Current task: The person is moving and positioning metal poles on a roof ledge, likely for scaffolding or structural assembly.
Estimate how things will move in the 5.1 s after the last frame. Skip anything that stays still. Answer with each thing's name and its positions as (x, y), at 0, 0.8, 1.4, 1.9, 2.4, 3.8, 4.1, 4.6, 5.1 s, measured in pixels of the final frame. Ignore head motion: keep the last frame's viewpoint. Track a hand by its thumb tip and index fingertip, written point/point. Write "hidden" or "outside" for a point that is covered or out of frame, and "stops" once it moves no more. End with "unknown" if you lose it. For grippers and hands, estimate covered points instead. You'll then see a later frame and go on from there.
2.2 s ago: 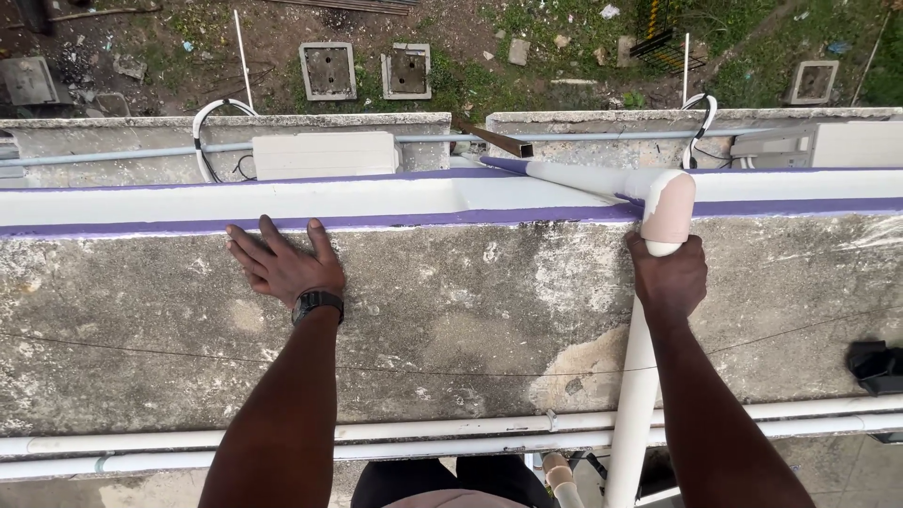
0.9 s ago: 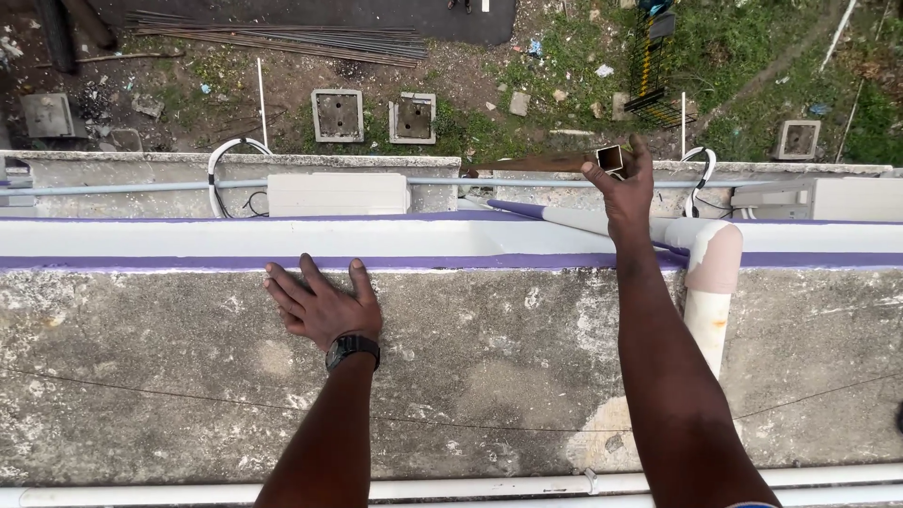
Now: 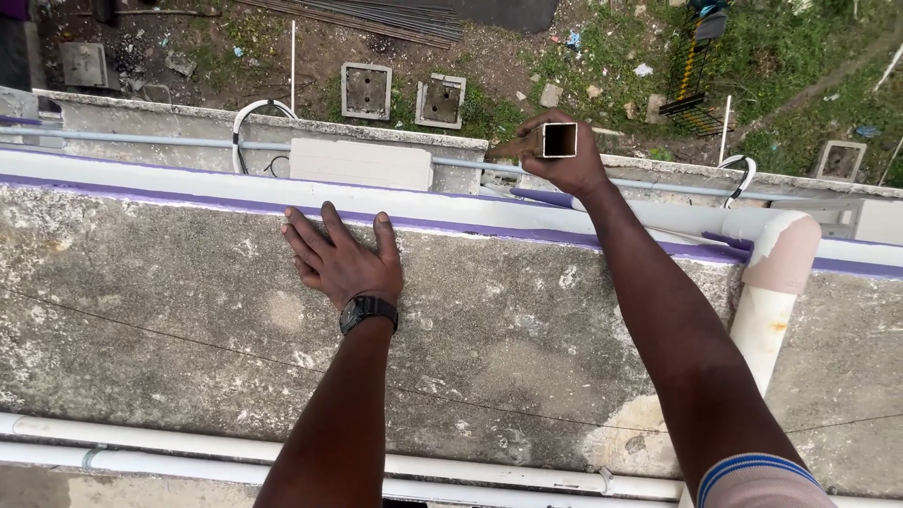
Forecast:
long rusty square metal pole: (539, 143) (612, 144) (719, 146) (696, 154) (672, 232) hidden hidden outside hidden
left hand: (379, 215)/(322, 205) (381, 218)/(326, 204) (380, 227)/(324, 213) (382, 234)/(327, 221) (379, 227)/(323, 213) unknown

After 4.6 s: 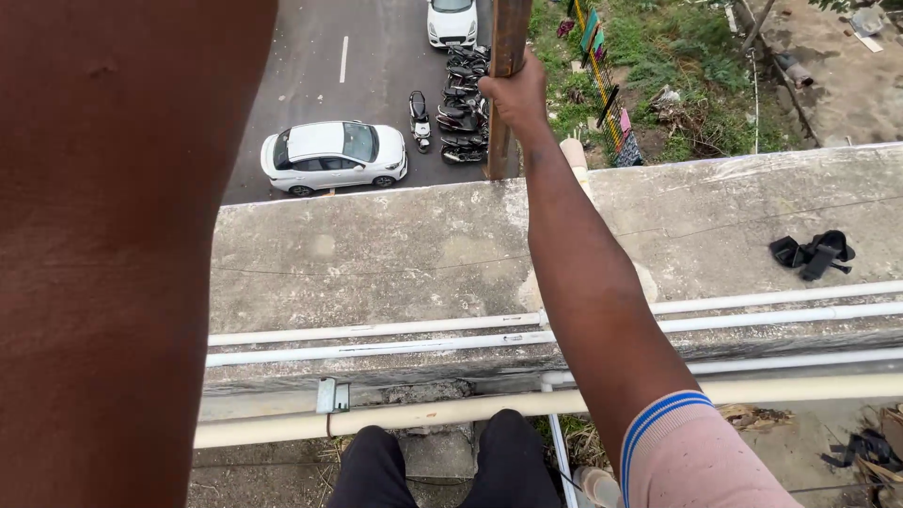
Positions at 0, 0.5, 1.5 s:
long rusty square metal pole: (505, 78) (476, 107) outside
right hand: (483, 86)/(496, 67) (475, 176)/(492, 153) unknown

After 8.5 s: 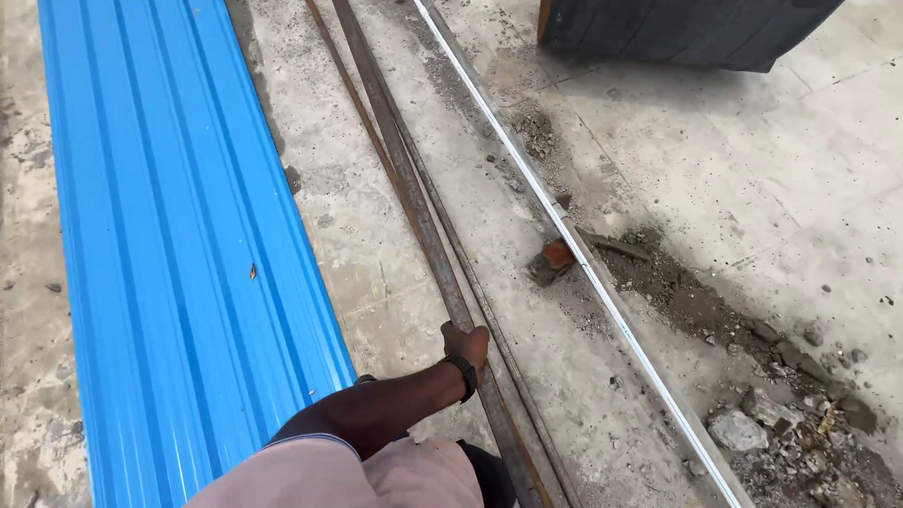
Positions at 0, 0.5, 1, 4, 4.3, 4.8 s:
long rusty square metal pole: (432, 251) (484, 392) hidden (390, 47) stops
left hand: (481, 333)/(451, 328) outside outside (156, 24)/(146, 38) (187, 19)/(178, 36) outside

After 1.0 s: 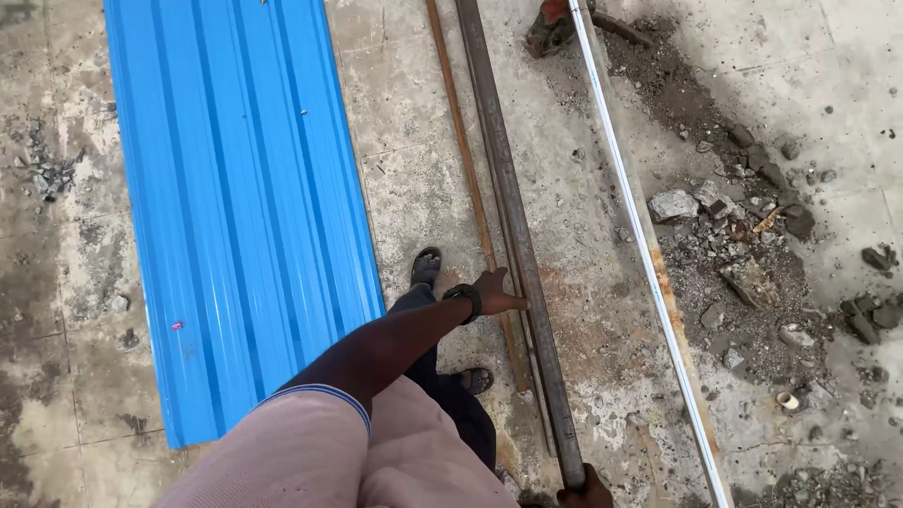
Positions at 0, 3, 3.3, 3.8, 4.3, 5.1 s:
left hand: (523, 302)/(503, 266) outside outside outside outside outside

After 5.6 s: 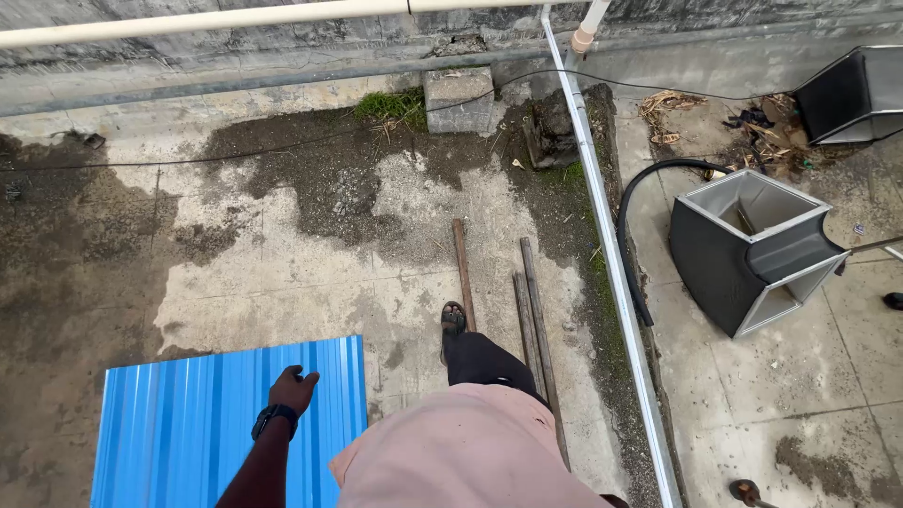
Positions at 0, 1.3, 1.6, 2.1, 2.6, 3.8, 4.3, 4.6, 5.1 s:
left hand: (317, 373)/(298, 366) outside outside outside stops
right hand: (571, 497)/(574, 496) outside outside outside stops

